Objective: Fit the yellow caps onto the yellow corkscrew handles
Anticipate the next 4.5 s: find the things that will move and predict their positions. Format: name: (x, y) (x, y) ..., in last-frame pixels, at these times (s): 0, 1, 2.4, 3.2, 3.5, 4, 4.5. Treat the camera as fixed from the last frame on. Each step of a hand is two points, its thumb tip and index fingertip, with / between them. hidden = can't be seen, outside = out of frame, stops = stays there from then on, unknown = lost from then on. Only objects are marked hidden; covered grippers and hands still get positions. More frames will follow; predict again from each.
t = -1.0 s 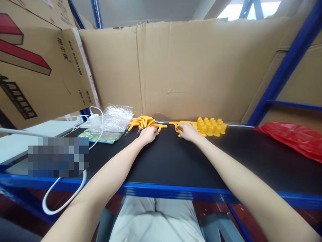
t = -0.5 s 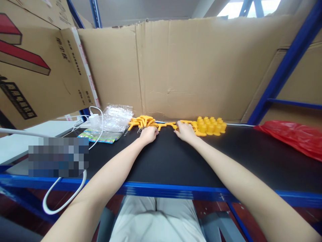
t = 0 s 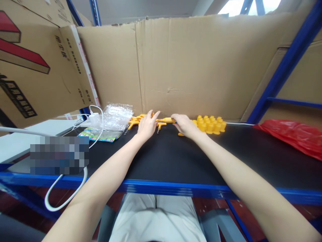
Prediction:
slim yellow corkscrew cap: (169, 120) (166, 123) (177, 121) hidden hidden hidden hidden
left hand: (156, 122)/(159, 112) (159, 125)/(160, 117) (161, 129)/(159, 129) (152, 123)/(151, 123) (151, 124)/(151, 121) stops
right hand: (174, 123)/(170, 121) (170, 124)/(170, 123) (178, 121)/(176, 121) (222, 126)/(226, 125) (224, 126)/(225, 126) (224, 128)/(228, 126) unknown

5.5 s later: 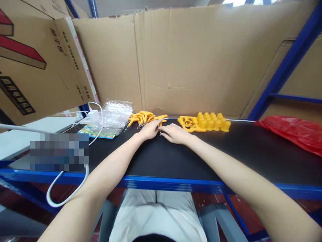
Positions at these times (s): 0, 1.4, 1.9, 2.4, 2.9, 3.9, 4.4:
yellow T-handle corkscrew: hidden hidden (180, 125) (171, 131) (165, 136) (160, 121) (160, 121)
slim yellow corkscrew cap: hidden hidden hidden (166, 124) (172, 133) (171, 120) (170, 121)
left hand: (159, 128)/(165, 120) (157, 130)/(157, 133) (157, 130)/(156, 132) (160, 130)/(159, 132) (162, 127)/(161, 130) (161, 123)/(161, 118) (161, 125)/(160, 120)
right hand: (162, 134)/(158, 130) (172, 126)/(166, 123) (182, 125)/(182, 125) (175, 129)/(168, 125) (169, 137)/(166, 130) (174, 121)/(171, 119) (172, 123)/(172, 120)

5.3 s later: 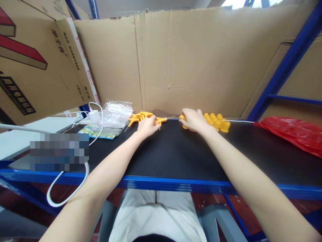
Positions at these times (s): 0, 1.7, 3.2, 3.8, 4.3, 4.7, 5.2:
yellow T-handle corkscrew: (160, 120) (152, 117) hidden hidden hidden hidden hidden
yellow T-handle corkscrew: hidden (188, 124) (188, 124) (174, 122) (171, 125) (172, 125) (172, 120)
left hand: (159, 124)/(156, 120) (153, 124)/(156, 120) (157, 126)/(160, 123) (158, 130)/(157, 127) (156, 126)/(156, 125) (153, 126)/(154, 124) (156, 127)/(158, 128)
right hand: (181, 119)/(182, 116) (225, 121)/(229, 118) (168, 130)/(164, 120) (180, 129)/(180, 124) (179, 129)/(179, 128) (179, 129)/(179, 127) (181, 125)/(181, 122)

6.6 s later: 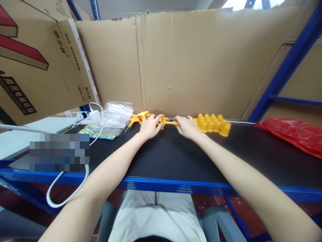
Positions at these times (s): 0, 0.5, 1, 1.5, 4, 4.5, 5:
yellow T-handle corkscrew: (165, 122) (161, 120) (161, 121) (161, 124) (152, 119) (152, 115) hidden
left hand: (161, 123)/(162, 115) (160, 122)/(161, 115) (161, 125)/(161, 118) (162, 127)/(162, 121) (151, 124)/(153, 122) (154, 125)/(157, 115) (154, 125)/(156, 118)
right hand: (178, 125)/(174, 122) (172, 123)/(170, 118) (172, 124)/(170, 120) (175, 124)/(173, 122) (221, 125)/(220, 122) (193, 120)/(194, 120) (189, 127)/(190, 124)

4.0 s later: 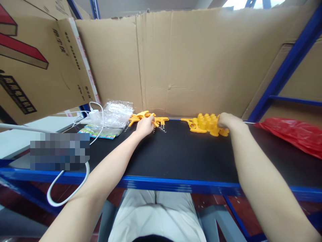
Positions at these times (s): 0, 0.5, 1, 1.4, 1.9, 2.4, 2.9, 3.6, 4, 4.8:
yellow T-handle corkscrew: (188, 121) (188, 121) (187, 120) (183, 120) (174, 123) (165, 115) (161, 118) (161, 120) (161, 122) (159, 122)
slim yellow corkscrew cap: hidden hidden hidden hidden (180, 126) (173, 117) (170, 119) (170, 121) (171, 122) (202, 123)
left hand: (151, 123)/(153, 121) (154, 124)/(157, 115) (154, 125)/(156, 117) (158, 126)/(156, 119) (160, 128)/(157, 120) (161, 122)/(162, 110) (159, 123)/(160, 113) (161, 126)/(160, 117) (162, 127)/(161, 118) (160, 127)/(157, 122)
right hand: (221, 125)/(219, 122) (193, 119)/(194, 120) (189, 126)/(190, 124) (184, 127)/(184, 125) (181, 127)/(183, 125) (180, 119)/(175, 115) (175, 121)/(170, 117) (172, 123)/(170, 120) (173, 124)/(172, 122) (199, 126)/(202, 124)

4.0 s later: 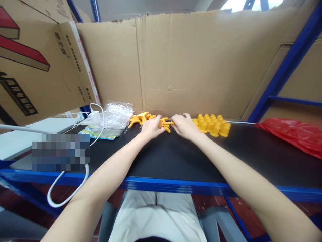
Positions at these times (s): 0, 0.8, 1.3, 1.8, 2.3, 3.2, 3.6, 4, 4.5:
yellow T-handle corkscrew: (198, 130) (198, 130) (198, 130) (198, 130) (198, 130) (198, 130) (196, 125) (181, 130) (177, 135)
slim yellow corkscrew cap: (171, 123) (202, 123) hidden hidden hidden hidden hidden hidden hidden
left hand: (162, 127)/(161, 119) (160, 128)/(157, 123) (160, 128)/(157, 123) (160, 128)/(157, 124) (160, 129)/(159, 126) (163, 130)/(165, 122) (159, 130)/(160, 122) (157, 127)/(158, 124) (159, 126)/(156, 123)
right hand: (173, 124)/(172, 122) (199, 126)/(202, 124) (216, 126)/(222, 127) unknown

